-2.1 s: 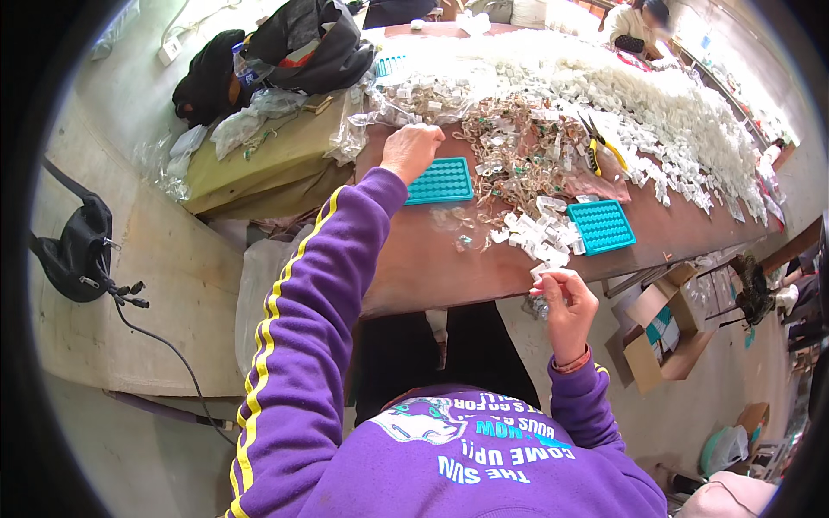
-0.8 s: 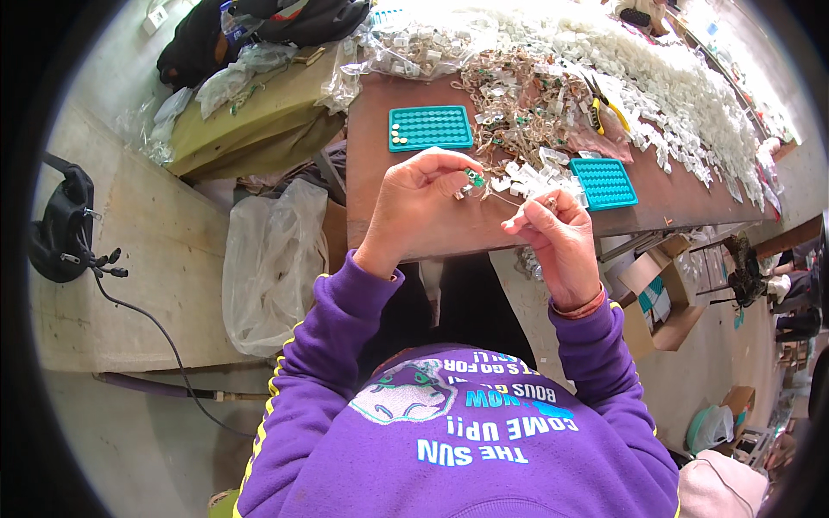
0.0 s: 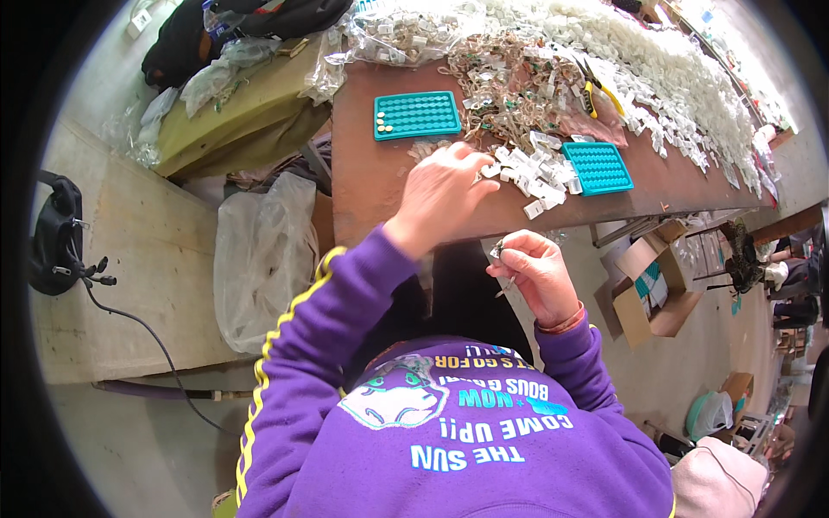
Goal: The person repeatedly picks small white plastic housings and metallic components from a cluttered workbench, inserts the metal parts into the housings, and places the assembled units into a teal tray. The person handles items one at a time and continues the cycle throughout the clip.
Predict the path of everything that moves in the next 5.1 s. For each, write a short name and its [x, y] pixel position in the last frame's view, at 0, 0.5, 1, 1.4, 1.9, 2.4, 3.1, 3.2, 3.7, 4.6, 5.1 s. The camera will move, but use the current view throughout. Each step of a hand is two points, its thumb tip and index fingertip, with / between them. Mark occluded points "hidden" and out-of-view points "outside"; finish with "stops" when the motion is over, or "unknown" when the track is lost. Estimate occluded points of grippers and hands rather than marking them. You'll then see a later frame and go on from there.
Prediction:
white hinged plastic housing: hidden [451, 113] [458, 192] [434, 182] [435, 185] [448, 195] [422, 190] [421, 190] [413, 188] [374, 152] [379, 154]
white hinged plastic housing: hidden [465, 119] [437, 116] stops
small green circuit board with LED wire: [497, 251] [516, 235] [479, 162] [463, 177] [442, 197] [449, 212] [428, 202] [427, 202] [418, 197] [379, 160] [384, 163]
left hand: [490, 185]/[482, 165] [460, 125]/[453, 129] [451, 180]/[462, 178] [435, 194]/[441, 185] [437, 202]/[430, 193] [443, 217]/[436, 206] [431, 204]/[418, 201] [429, 206]/[416, 203] [415, 202]/[406, 200] [365, 160]/[370, 157] [367, 164]/[376, 157]
right hand: [507, 253]/[503, 246] [526, 240]/[521, 235] [492, 166]/[482, 156] [473, 177]/[466, 174] [450, 198]/[450, 201] [447, 211]/[454, 218] [444, 223]/[444, 218] [446, 220]/[446, 215] [437, 214]/[437, 218] [435, 127]/[435, 118] [404, 126]/[407, 120]

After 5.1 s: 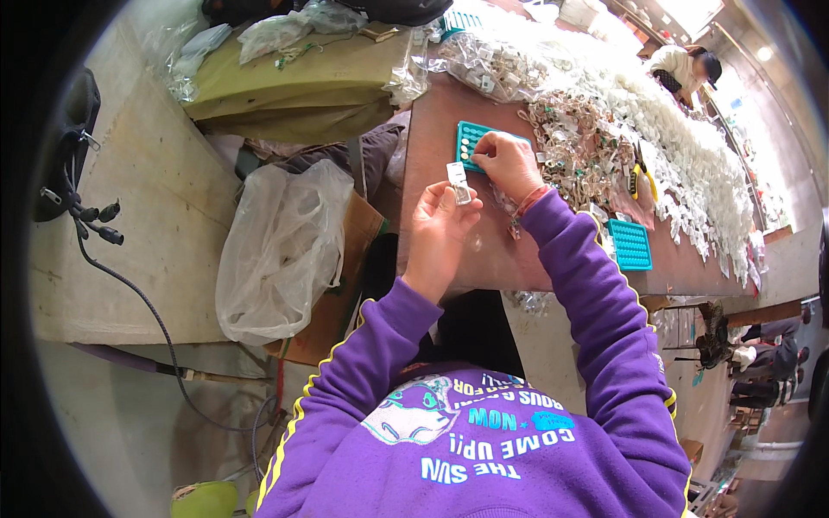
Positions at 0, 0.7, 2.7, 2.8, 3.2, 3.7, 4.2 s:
white hinged plastic housing: [459, 183] [462, 184] [467, 189] [468, 190] [469, 190] [487, 201] [497, 216]
small green circuit board with LED wire: [461, 193] [464, 194] [469, 199] [470, 199] [469, 201] [484, 212] hidden
left hand: [445, 188]/[453, 184] [446, 189]/[453, 182] [455, 189]/[460, 186] [457, 190]/[461, 187] [456, 191]/[462, 187] [470, 201]/[481, 192] [479, 205]/[498, 202]
right hand: [475, 157]/[479, 152] [486, 156]/[487, 152] [481, 183]/[483, 176] [480, 187]/[482, 180] [482, 199]/[477, 191] [499, 188]/[491, 182] [503, 233]/[502, 210]

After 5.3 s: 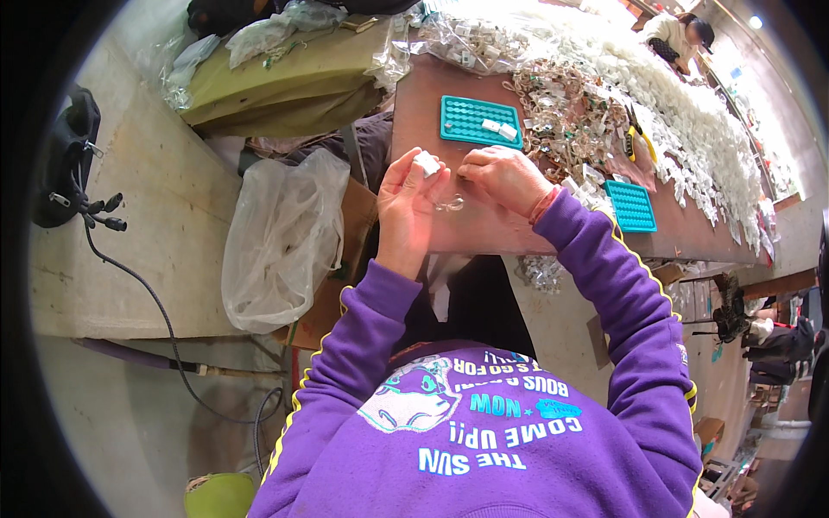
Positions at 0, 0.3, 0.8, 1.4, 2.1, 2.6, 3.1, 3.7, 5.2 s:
white hinged plastic housing: [426, 164] [431, 165] [431, 164] [423, 162] [493, 176] [495, 181] [491, 177] [485, 180] hidden
white hinged plastic housing: [499, 128] [499, 128] [499, 128] [499, 128] [499, 128] [499, 128] [499, 128] [499, 128] [482, 147]
left hand: [413, 166]/[417, 149] [416, 167]/[419, 149] [419, 165]/[422, 150] [410, 162]/[416, 149] [475, 167]/[487, 157] [480, 171]/[489, 166] [474, 172]/[485, 165] [471, 172]/[482, 167] [473, 150]/[474, 131]
right hand: [477, 181]/[469, 175] [473, 182]/[470, 177] [473, 185]/[473, 179] [469, 178]/[468, 172] [513, 173]/[502, 162] [508, 183]/[492, 166] [505, 175]/[506, 168] [499, 190]/[496, 179] [527, 201]/[517, 180]

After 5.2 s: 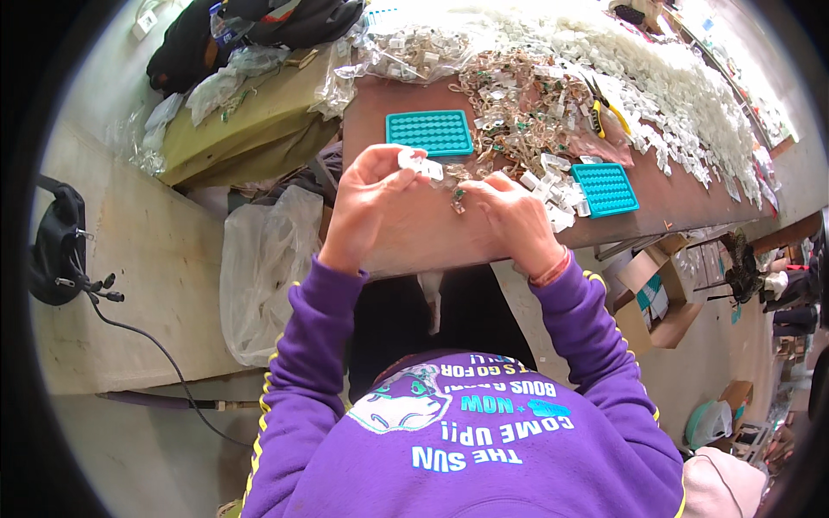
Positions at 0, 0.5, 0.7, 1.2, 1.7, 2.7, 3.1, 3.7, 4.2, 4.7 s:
white hinged plastic housing: [420, 164] [416, 197] [415, 188] [401, 217] [381, 221] [397, 218] [395, 226] [408, 228] [410, 226] [419, 232]
small green circuit board with LED wire: [459, 194] [478, 153] [488, 135] [443, 213] [422, 215] [434, 214] [433, 216] [450, 227] [449, 223] [455, 221]
left hand: [410, 169]/[411, 149] [384, 190]/[398, 188] [397, 196]/[400, 176] [432, 218]/[438, 201] [409, 211]/[418, 206] [421, 209]/[435, 209] [417, 209]/[428, 207] [437, 218]/[448, 212] stops
right hand: [484, 206]/[470, 187] [483, 154]/[480, 138] [495, 139]/[489, 126] [459, 216]/[442, 207] [450, 236]/[448, 238] [466, 229]/[440, 231] [471, 254]/[462, 241] [461, 235]/[455, 234] [468, 239]/[466, 243] [464, 229]/[467, 215]

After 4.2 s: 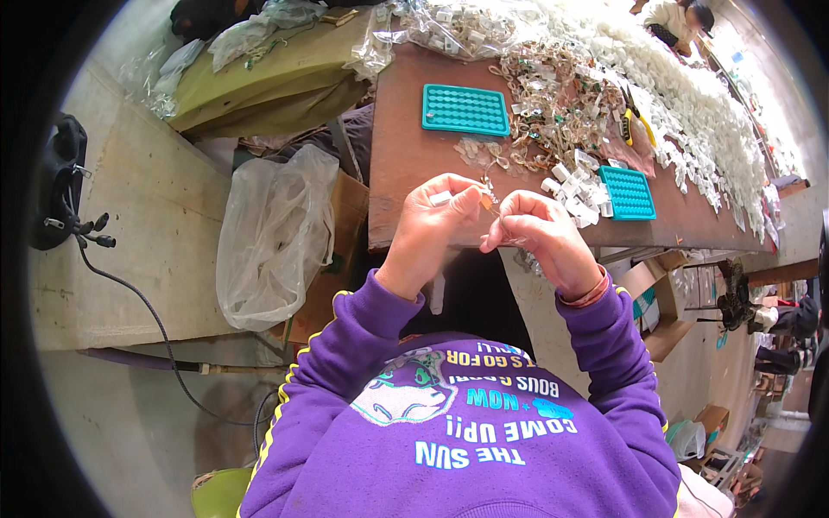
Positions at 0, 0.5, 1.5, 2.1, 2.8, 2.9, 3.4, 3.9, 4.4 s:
white hinged plastic housing: [440, 198] [447, 207] [460, 190] [490, 216] [458, 183] [456, 182] [419, 140] [424, 140] [437, 143]
small green circuit board with LED wire: [486, 201] [490, 200] [468, 201] [486, 232] [459, 193] [457, 192] [421, 150] [427, 152] [440, 154]
small silver button cell: [431, 114] [431, 114] [431, 114] [431, 114] [431, 114] [431, 114] [431, 114] [436, 127] [441, 143]
left hand: [475, 192]/[481, 194] [476, 197]/[477, 193] [462, 208]/[454, 197] [477, 231]/[474, 220] [450, 195]/[450, 191] [445, 191]/[450, 189] [407, 149]/[414, 144] [410, 151]/[418, 144] [426, 152]/[430, 147]
right hand: [504, 220]/[500, 223] [498, 210]/[504, 195] [482, 203]/[474, 209] [487, 224]/[476, 221] [472, 223]/[470, 218] [466, 220]/[462, 215] [447, 113]/[448, 106] [441, 118]/[443, 109] [454, 147]/[453, 137]

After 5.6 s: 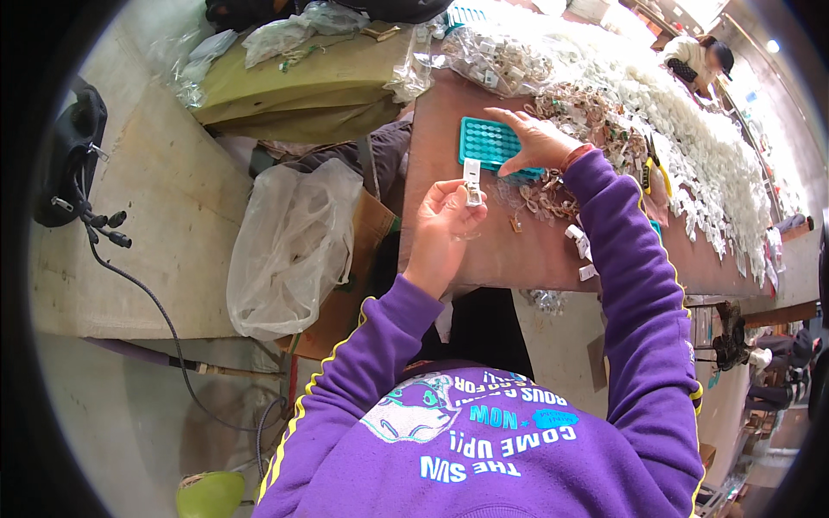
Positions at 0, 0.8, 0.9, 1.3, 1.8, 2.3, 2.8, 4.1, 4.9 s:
empty teal battery tray: [499, 146] [671, 138] [675, 170] [654, 247] [643, 229] stops
white hinged plastic housing: [471, 181] [457, 180] [456, 180] [450, 178] [463, 181] [475, 183] stops
small green circuit board with LED wire: [473, 194] [456, 192] [455, 192] [449, 190] [464, 193] [477, 195] stops
left hand: [457, 188]/[463, 184] [440, 188]/[449, 181] [438, 188]/[447, 180] [435, 186]/[444, 179] [445, 189]/[455, 182] [461, 190]/[469, 185] stops
right hand: [503, 174]/[487, 109] [693, 145]/[651, 113] [678, 178]/[670, 141] [652, 271]/[643, 218] [624, 218]/[618, 177] [529, 137]/[529, 133] [530, 134]/[526, 130] [517, 157]/[517, 149] [489, 185]/[484, 174]

